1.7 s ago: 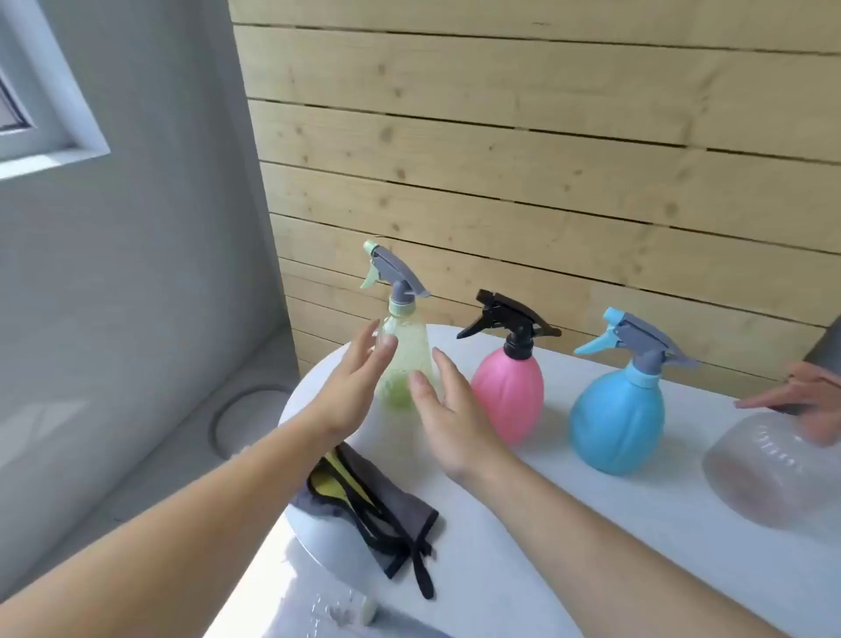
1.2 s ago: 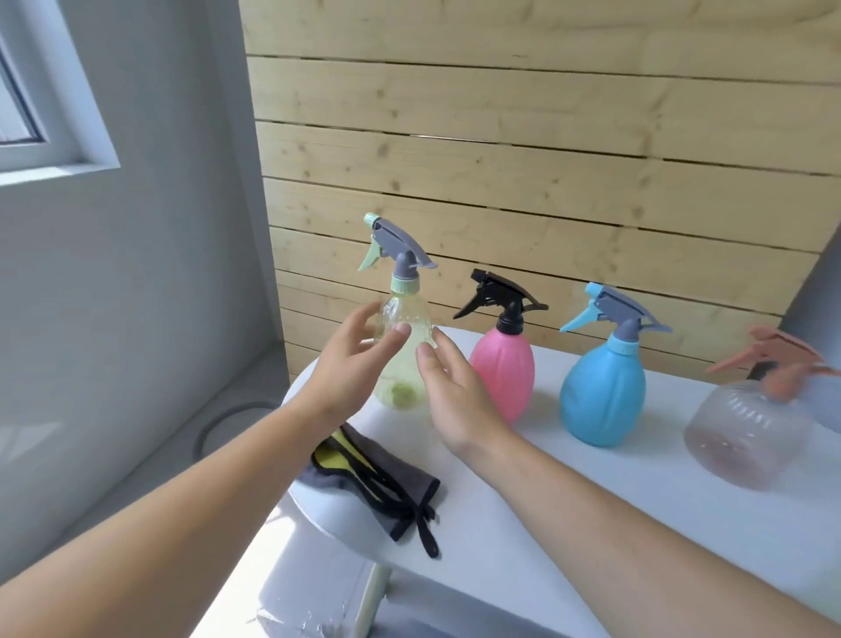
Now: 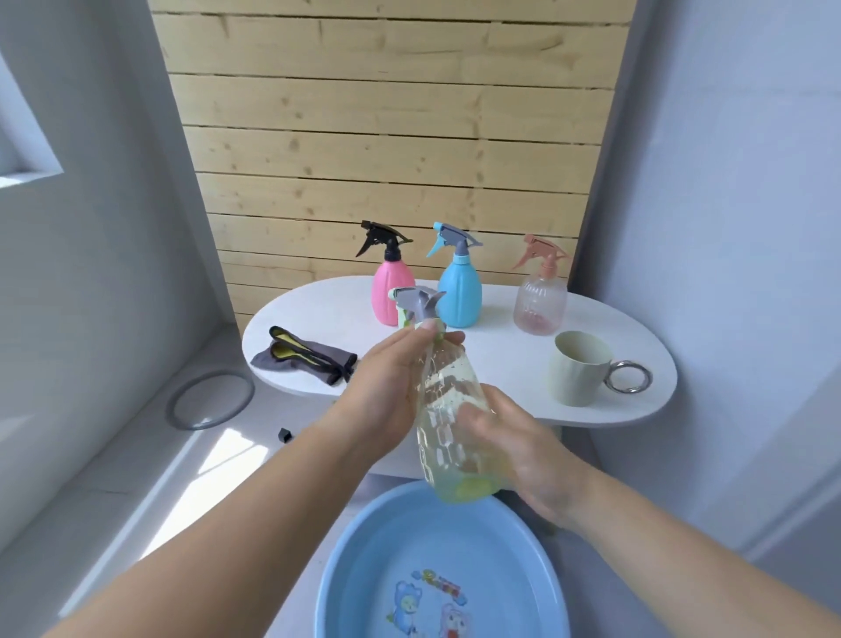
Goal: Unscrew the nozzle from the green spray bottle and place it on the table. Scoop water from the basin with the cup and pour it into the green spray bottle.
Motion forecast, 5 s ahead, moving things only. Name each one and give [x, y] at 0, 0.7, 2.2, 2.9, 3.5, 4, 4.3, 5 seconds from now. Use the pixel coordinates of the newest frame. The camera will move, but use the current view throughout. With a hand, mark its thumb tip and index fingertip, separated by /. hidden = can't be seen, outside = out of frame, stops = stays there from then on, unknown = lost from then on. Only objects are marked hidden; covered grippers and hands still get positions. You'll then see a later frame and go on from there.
translucent green bottle: [455, 421] [444, 416] [506, 467] [498, 415] [475, 390] [481, 446] [477, 460] [408, 538]
gray and green spray nozzle: [418, 304] [410, 303] [372, 300] [434, 344] stops
cream cup with ring handle: [580, 368] [580, 368] [580, 368] [580, 368] [580, 368] [580, 368] [569, 363] [476, 528]
left hand: [435, 328]/[457, 339] [432, 330]/[432, 330] [387, 318]/[385, 309] [434, 346]/[417, 336] [484, 378]/[491, 372] [505, 446]/[493, 420] [505, 463]/[489, 434] [430, 541]/[419, 497]
right hand: [454, 409]/[442, 400] [439, 418]/[444, 395] [495, 475]/[500, 447] [493, 420]/[497, 400] [478, 396]/[479, 373] [623, 362]/[635, 354] [624, 375]/[620, 392] [517, 514]/[525, 542]

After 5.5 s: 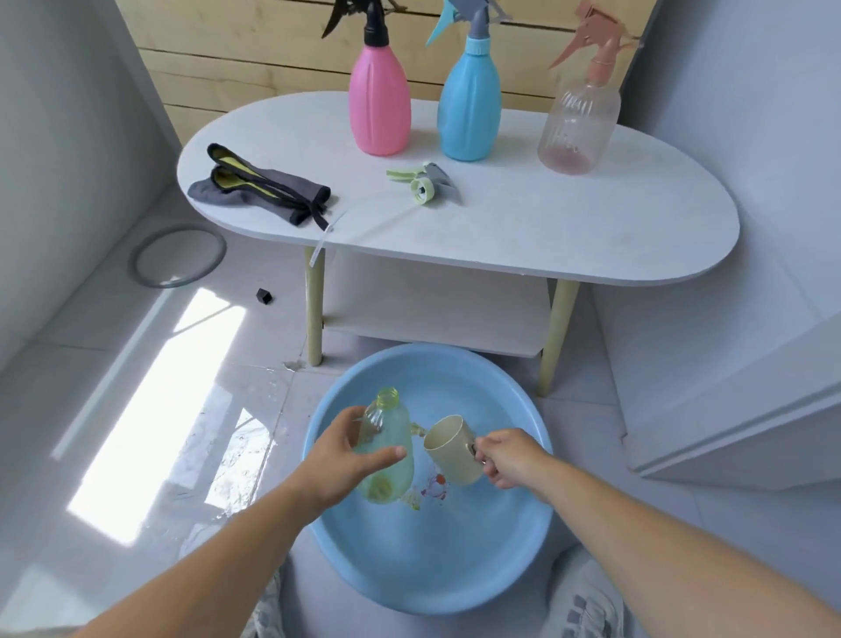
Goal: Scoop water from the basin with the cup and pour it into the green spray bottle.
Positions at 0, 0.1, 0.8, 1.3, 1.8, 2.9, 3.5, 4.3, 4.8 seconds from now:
translucent green bottle: [385, 449] [386, 443] [385, 438] [384, 426] [387, 416] [399, 413] stops
cream cup with ring handle: [455, 449] [452, 450] [459, 444] [451, 403] [464, 350] [463, 321] [459, 321] [462, 314] [461, 310]
left hand: [404, 454]/[387, 416] [404, 447]/[388, 420] [404, 440]/[394, 407] [406, 428]/[395, 389] [413, 420]/[401, 371] [420, 421]/[411, 371] stops
right hand: [482, 446]/[483, 462] [480, 445]/[481, 462] [477, 445]/[481, 467] [497, 414]/[498, 436] [543, 364]/[537, 403] [542, 343]/[532, 373] [531, 337]/[527, 366] [532, 335]/[526, 359] [532, 334]/[526, 354]

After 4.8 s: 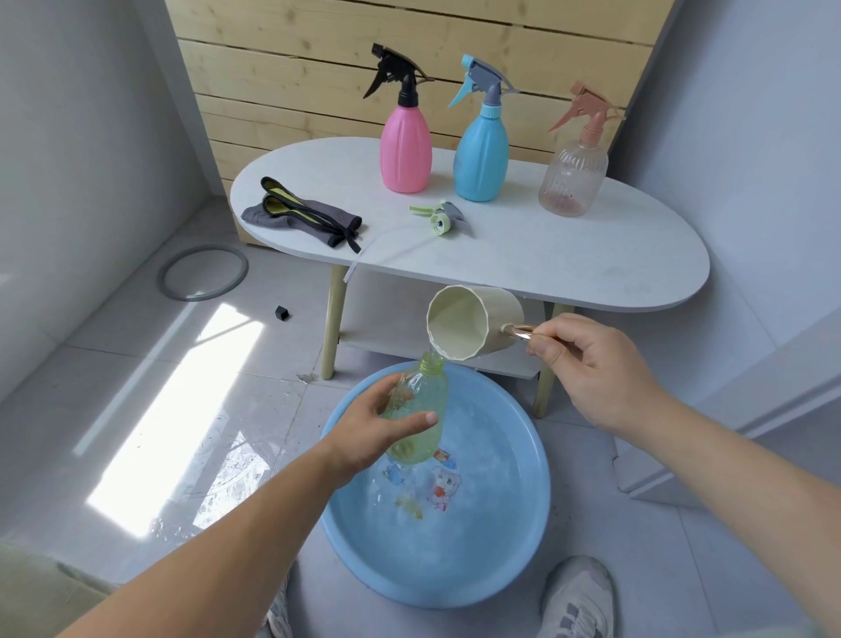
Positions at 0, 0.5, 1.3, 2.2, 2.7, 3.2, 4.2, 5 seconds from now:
cream cup with ring handle: [473, 321] [474, 319] [471, 317] [470, 311] [464, 310] [465, 328] [456, 461] [458, 411]
left hand: [437, 419]/[426, 379] [437, 420]/[428, 380] [436, 419]/[427, 380] [440, 417]/[428, 380] [440, 417]/[428, 380] [435, 413]/[422, 373] [431, 407]/[424, 388] [423, 405]/[415, 376]
right hand: [532, 340]/[527, 356] [532, 340]/[528, 354] [530, 342]/[527, 359] [526, 345]/[525, 356] [522, 350]/[521, 356] [518, 352]/[514, 374] [475, 456]/[476, 471] [492, 422]/[490, 444]

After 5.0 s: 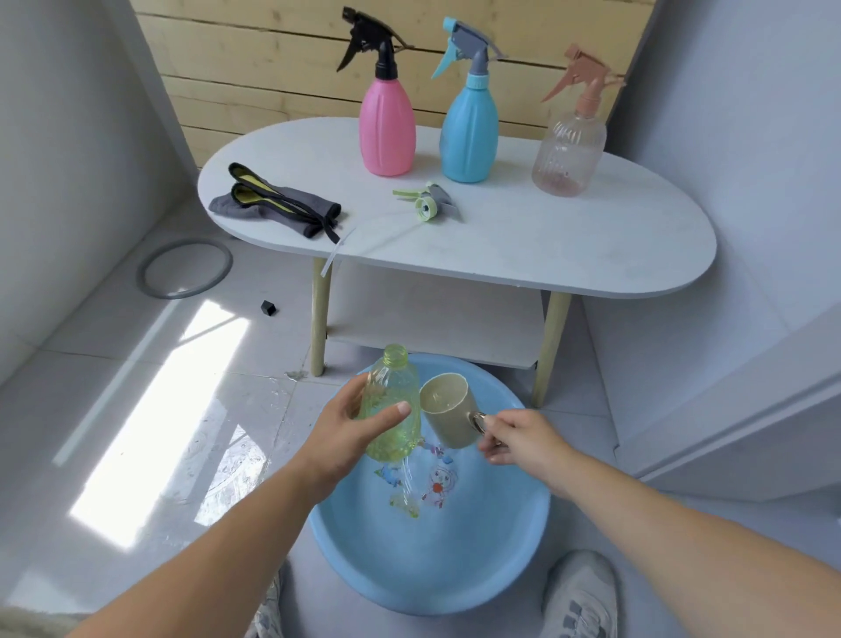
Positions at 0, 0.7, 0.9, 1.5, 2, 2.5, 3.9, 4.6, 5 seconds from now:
translucent green bottle: [392, 405] [407, 404] [412, 405] [417, 406] [418, 407] [418, 408] [416, 411] [415, 413] [408, 414]
cream cup with ring handle: [451, 409] [476, 311] [478, 313] [481, 310] [481, 305] [480, 301] [480, 287] [457, 294] [467, 332]
left hand: [411, 408]/[402, 375] [430, 408]/[415, 365] [435, 411]/[421, 366] [438, 411]/[425, 367] [440, 413]/[426, 368] [440, 414]/[426, 368] [437, 418]/[425, 374] [438, 417]/[422, 371] [431, 418]/[421, 379]
right hand: [487, 419]/[485, 443] [555, 331]/[542, 362] [560, 333]/[544, 361] [556, 331]/[547, 353] [554, 327]/[545, 346] [552, 326]/[544, 342] [550, 332]/[543, 343] [531, 347]/[530, 352] [523, 353]/[513, 377]

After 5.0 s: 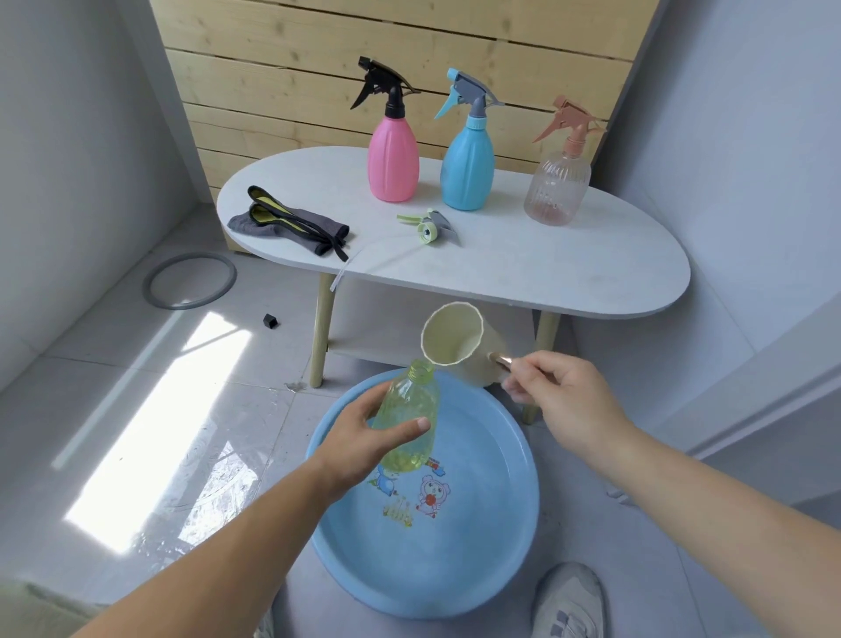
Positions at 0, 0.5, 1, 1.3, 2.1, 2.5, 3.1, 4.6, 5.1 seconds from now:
cream cup with ring handle: [464, 343] [458, 462] [451, 465] [453, 459] [474, 339] [471, 320] [468, 323] [471, 312] [468, 313]
right hand: [514, 363]/[505, 385] [472, 464]/[472, 478] [466, 465]/[467, 481] [467, 461]/[465, 477] [533, 362]/[521, 389] [539, 344]/[525, 369] [531, 346]/[521, 366] stops

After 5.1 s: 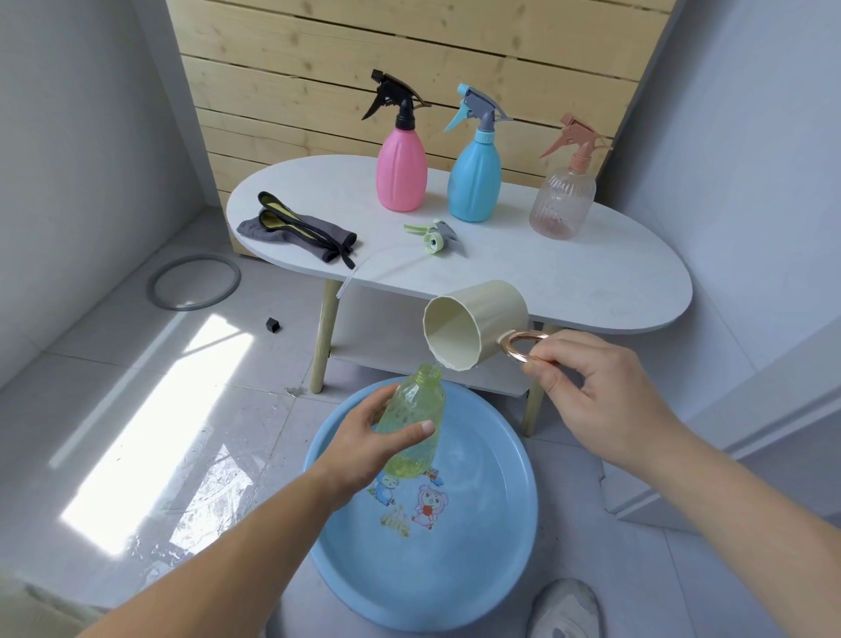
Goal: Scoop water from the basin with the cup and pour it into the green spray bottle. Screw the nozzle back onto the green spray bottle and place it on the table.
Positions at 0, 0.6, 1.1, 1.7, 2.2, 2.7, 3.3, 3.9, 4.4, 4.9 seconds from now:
translucent green bottle: [413, 425] [413, 425] [405, 427] [404, 422] [415, 393] [436, 382] [449, 369] [440, 287] [408, 227] [411, 220]
gray and green spray nozzle: [438, 237] [438, 237] [438, 237] [438, 237] [438, 237] [438, 237] [438, 237] [438, 237] [451, 209] [465, 177]
cream cup with ring handle: [474, 325] [470, 330] [473, 378] [474, 417] [514, 341] [580, 263] [582, 269] [597, 239] stops
left hand: [437, 427]/[423, 386] [432, 429]/[422, 390] [428, 430]/[418, 391] [428, 426]/[414, 386] [432, 398]/[422, 363] [452, 391]/[441, 350] [466, 373]/[452, 331] [463, 282]/[456, 255] [421, 219]/[418, 197] [425, 209]/[420, 187]
right hand: [531, 362]/[525, 377] [525, 364]/[520, 379] [508, 394]/[508, 410] [511, 481]/[524, 476] [591, 339]/[583, 357] [637, 281]/[622, 294] [646, 282]/[644, 280] [543, 231]/[534, 245] [428, 221]/[457, 232] [456, 172]/[465, 176]

